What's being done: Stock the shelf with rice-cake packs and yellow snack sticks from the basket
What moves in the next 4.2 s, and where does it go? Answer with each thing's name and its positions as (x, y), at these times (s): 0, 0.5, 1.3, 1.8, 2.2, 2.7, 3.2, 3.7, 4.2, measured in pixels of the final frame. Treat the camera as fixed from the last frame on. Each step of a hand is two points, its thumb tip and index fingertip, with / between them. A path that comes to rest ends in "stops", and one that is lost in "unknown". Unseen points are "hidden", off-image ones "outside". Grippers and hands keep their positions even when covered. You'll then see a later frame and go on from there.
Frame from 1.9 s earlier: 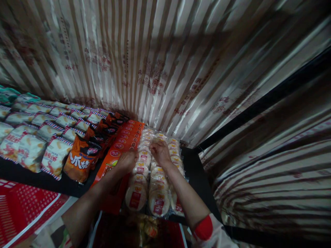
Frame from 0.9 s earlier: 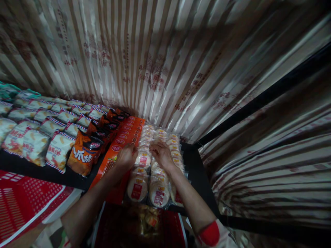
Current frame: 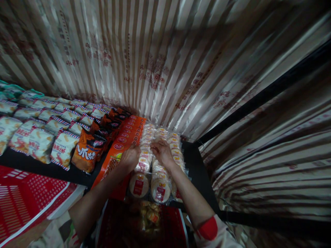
round rice-cake pack with red label: (139, 185) (139, 185) (139, 178) stops
left hand: (137, 153)/(140, 154) (137, 152)/(140, 150) (133, 163)/(135, 165) (135, 161)/(137, 162) (142, 149)/(144, 150) (161, 127)/(162, 127) unknown
right hand: (152, 148)/(150, 148) (151, 155)/(151, 155) (151, 155)/(151, 156) (150, 160)/(149, 156) (166, 143)/(162, 140) (170, 129)/(167, 127) (169, 129)/(167, 128) (168, 133)/(166, 132) (169, 132)/(167, 132)

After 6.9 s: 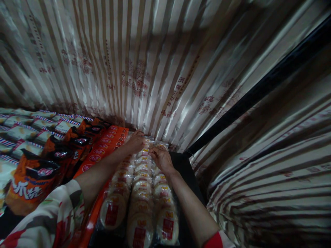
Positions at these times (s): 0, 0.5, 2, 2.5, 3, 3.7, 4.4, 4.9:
round rice-cake pack with red label: hidden hidden hidden hidden hidden (142, 175) (142, 176) (141, 184)
right hand: (150, 153)/(149, 155) (151, 150)/(150, 152) (150, 157)/(148, 159) (148, 168)/(146, 167) (149, 169)/(147, 171) (148, 164)/(147, 165) (146, 178)/(144, 178) (147, 175)/(145, 175)

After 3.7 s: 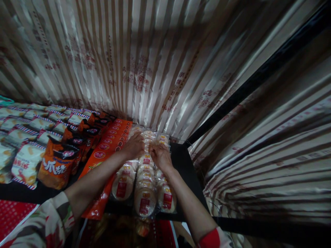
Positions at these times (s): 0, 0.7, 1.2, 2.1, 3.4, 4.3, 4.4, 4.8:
round rice-cake pack with red label: (146, 161) (146, 161) (145, 168) stops
left hand: (144, 151)/(143, 150) (142, 148)/(142, 151) (142, 148)/(143, 151) (144, 158)/(143, 157) (143, 155)/(144, 156) stops
right hand: (151, 152)/(150, 153) (149, 163)/(148, 163) (150, 160)/(148, 161) (151, 159)/(148, 158) (152, 165)/(151, 154) (154, 159)/(154, 158) (154, 158)/(153, 158) (152, 165)/(150, 164)

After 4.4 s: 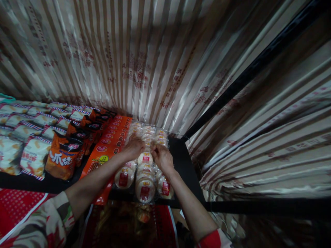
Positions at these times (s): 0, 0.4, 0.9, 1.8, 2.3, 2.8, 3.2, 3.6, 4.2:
left hand: (143, 149)/(143, 151) (143, 148)/(143, 151) (143, 149)/(144, 150) (141, 161)/(144, 159) (141, 161)/(144, 159) (142, 160)/(143, 159) (140, 164)/(142, 163) stops
right hand: (153, 151)/(153, 151) (152, 157)/(150, 156) (150, 160)/(148, 161) (151, 159)/(150, 159) (152, 169)/(151, 168) (152, 166)/(151, 166) (152, 164)/(150, 162) (155, 175)/(155, 175) (153, 174)/(151, 174)

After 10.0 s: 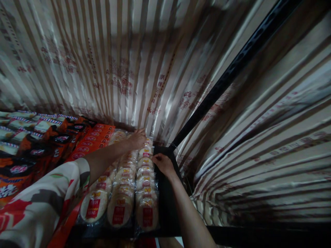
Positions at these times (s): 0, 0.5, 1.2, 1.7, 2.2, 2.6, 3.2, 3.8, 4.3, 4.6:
left hand: (144, 146)/(144, 145) (145, 145)/(145, 144) (146, 153)/(143, 151) (146, 153)/(144, 151) (146, 162)/(146, 156) (145, 163)/(144, 157) (147, 163)/(144, 158) (144, 171)/(145, 162) (144, 171)/(144, 163) (145, 178)/(145, 165)
right hand: (152, 156)/(153, 159) (152, 153)/(153, 156) (153, 161)/(154, 166) (152, 160)/(153, 163) (152, 158)/(154, 162) (153, 170)/(154, 172) (153, 165)/(153, 169) (153, 177)/(156, 182) (152, 178)/(153, 182) (150, 175)/(152, 177)

